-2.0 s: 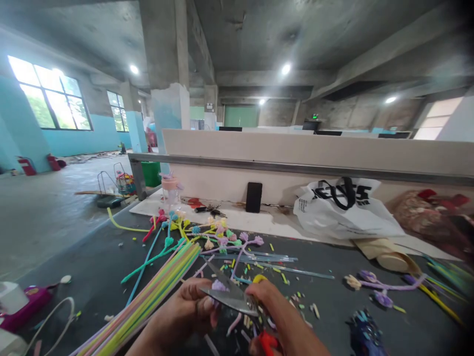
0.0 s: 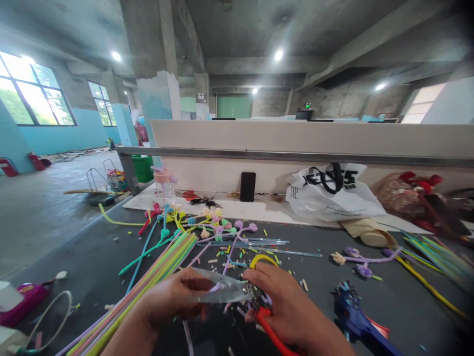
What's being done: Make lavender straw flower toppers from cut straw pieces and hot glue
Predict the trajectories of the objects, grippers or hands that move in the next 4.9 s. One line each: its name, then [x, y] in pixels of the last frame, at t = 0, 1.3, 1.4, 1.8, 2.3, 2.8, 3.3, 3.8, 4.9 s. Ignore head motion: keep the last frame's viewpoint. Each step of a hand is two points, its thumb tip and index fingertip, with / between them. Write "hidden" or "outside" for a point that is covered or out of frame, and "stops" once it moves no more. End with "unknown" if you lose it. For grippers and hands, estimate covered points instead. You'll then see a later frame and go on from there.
lavender flower with long stem: [217, 287] [250, 274] [254, 274] [258, 282] [250, 286] [248, 292] [250, 291] [247, 294] [232, 263]
red and yellow handled scissors: [252, 292] [286, 253] [290, 260] stops
left hand: [213, 304]/[207, 316] [246, 284]/[245, 295] [248, 285]/[252, 294] [251, 290]/[248, 305] [246, 279]/[251, 305] [250, 293]/[252, 315] [254, 299]/[254, 318] [255, 296]/[254, 317] [236, 270]/[235, 283]
right hand: [249, 316]/[244, 283] [279, 255]/[275, 261] [264, 268]/[257, 255] [253, 289]/[257, 282] [251, 289]/[257, 283] [246, 300]/[252, 290] [245, 296]/[250, 288] [246, 295]/[251, 289] [246, 287]/[236, 267]

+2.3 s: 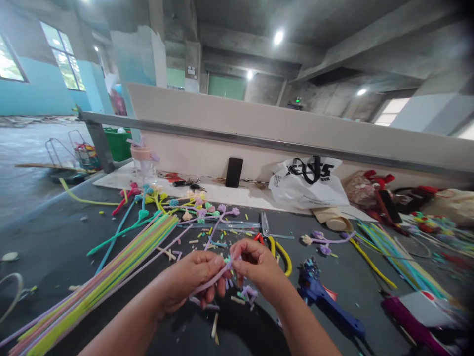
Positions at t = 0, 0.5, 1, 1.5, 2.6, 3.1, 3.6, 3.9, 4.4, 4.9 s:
lavender flower with long stem: [230, 262] [228, 267] [229, 267] [226, 270] [213, 242] [224, 253] [224, 254] [222, 254] [218, 249] [225, 257]
left hand: [226, 256]/[229, 278] [229, 269]/[230, 288] [232, 274]/[231, 290] [233, 271]/[231, 289] [217, 248]/[215, 260] [225, 259]/[223, 273] [223, 260]/[221, 275] [219, 260]/[216, 275] [215, 259]/[212, 271] [220, 269]/[216, 280]
right hand: [231, 264]/[236, 260] [225, 275]/[231, 266] [225, 271]/[230, 264] [225, 270]/[231, 265] [226, 263]/[217, 245] [232, 255]/[231, 263] [231, 260]/[230, 269] [242, 255]/[233, 247] [232, 264]/[225, 246] [235, 260]/[234, 266]

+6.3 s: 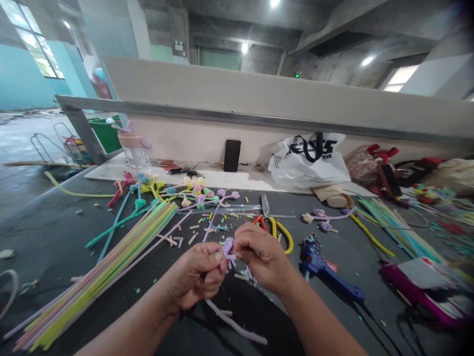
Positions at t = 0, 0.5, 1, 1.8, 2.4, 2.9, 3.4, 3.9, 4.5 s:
lavender flower with long stem: [229, 247] [224, 234] [246, 227] [254, 221] [249, 222] [248, 222] [245, 223] [247, 221] [244, 225]
left hand: [225, 254]/[221, 267] [222, 239]/[224, 253] [237, 243]/[241, 242] [250, 222]/[247, 231] [248, 223]/[244, 231] [244, 227]/[250, 233] [238, 226]/[243, 237] [238, 228]/[246, 231] [236, 232]/[242, 230]
right hand: [235, 249]/[235, 259] [228, 246]/[215, 233] [243, 237]/[229, 231] [257, 228]/[248, 225] [251, 230]/[244, 238] [246, 229]/[245, 246] [243, 230]/[246, 251] [245, 229]/[241, 241] [239, 233]/[239, 245]

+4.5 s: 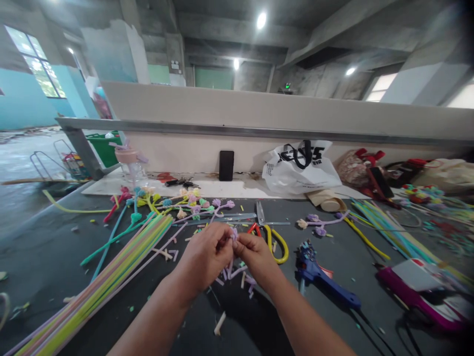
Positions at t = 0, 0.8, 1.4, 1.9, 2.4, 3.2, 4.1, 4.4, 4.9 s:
lavender flower with long stem: [234, 235] [237, 231] [233, 233] [228, 234] [224, 235] [255, 218] [256, 216] [247, 220] [246, 220]
left hand: [227, 242]/[232, 240] [228, 231]/[233, 233] [224, 239]/[228, 240] [225, 240]/[221, 228] [220, 239]/[224, 232] [220, 239]/[219, 230] [246, 222]/[254, 217] [242, 220]/[245, 213] [244, 220]/[247, 219]
right hand: [228, 244]/[230, 255] [235, 240]/[233, 253] [232, 240]/[230, 250] [226, 242]/[229, 255] [228, 244]/[221, 247] [254, 225]/[250, 234] [257, 224]/[257, 234] [251, 224]/[249, 236] [247, 224]/[243, 236]

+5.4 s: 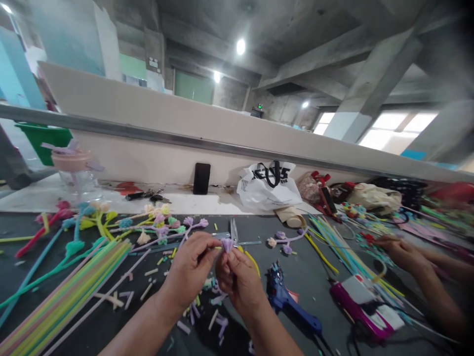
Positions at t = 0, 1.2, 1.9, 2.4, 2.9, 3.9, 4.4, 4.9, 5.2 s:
lavender flower with long stem: [227, 245] [223, 248] [221, 250] [222, 249] [227, 250] [219, 252] [214, 253] [219, 251] [225, 249]
left hand: [215, 250]/[222, 249] [215, 250]/[217, 258] [216, 257]/[217, 266] [217, 253]/[218, 262] [212, 247]/[217, 249] [214, 258]/[222, 248] [217, 254]/[218, 249] [217, 256]/[221, 244] [213, 250]/[222, 248]
right hand: [227, 252]/[226, 267] [226, 253]/[224, 268] [222, 256]/[219, 268] [221, 256]/[218, 269] [229, 257]/[228, 271] [220, 259]/[218, 273] [216, 261]/[211, 274] [222, 255]/[223, 275] [229, 255]/[227, 273]

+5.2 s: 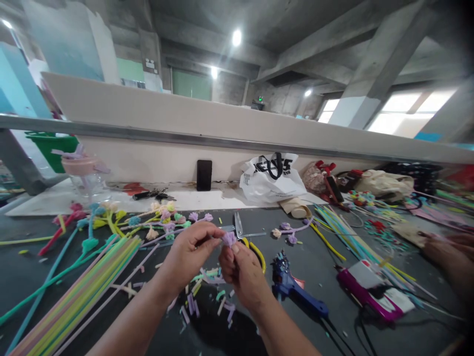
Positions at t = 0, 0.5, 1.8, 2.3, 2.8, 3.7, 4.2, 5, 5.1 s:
left hand: [217, 239]/[225, 237] [220, 242]/[220, 245] [218, 238]/[227, 237] [223, 244]/[228, 245] [221, 246]/[226, 253] [216, 241]/[221, 241] [215, 243]/[220, 243] [218, 241]/[221, 248] [218, 241]/[221, 249]
right hand: [232, 244]/[231, 261] [230, 245]/[229, 262] [235, 242]/[238, 260] [235, 241]/[237, 258] [233, 242]/[237, 259] [227, 242]/[216, 252] [221, 252]/[215, 259] [223, 248]/[218, 258] [223, 247]/[218, 259]

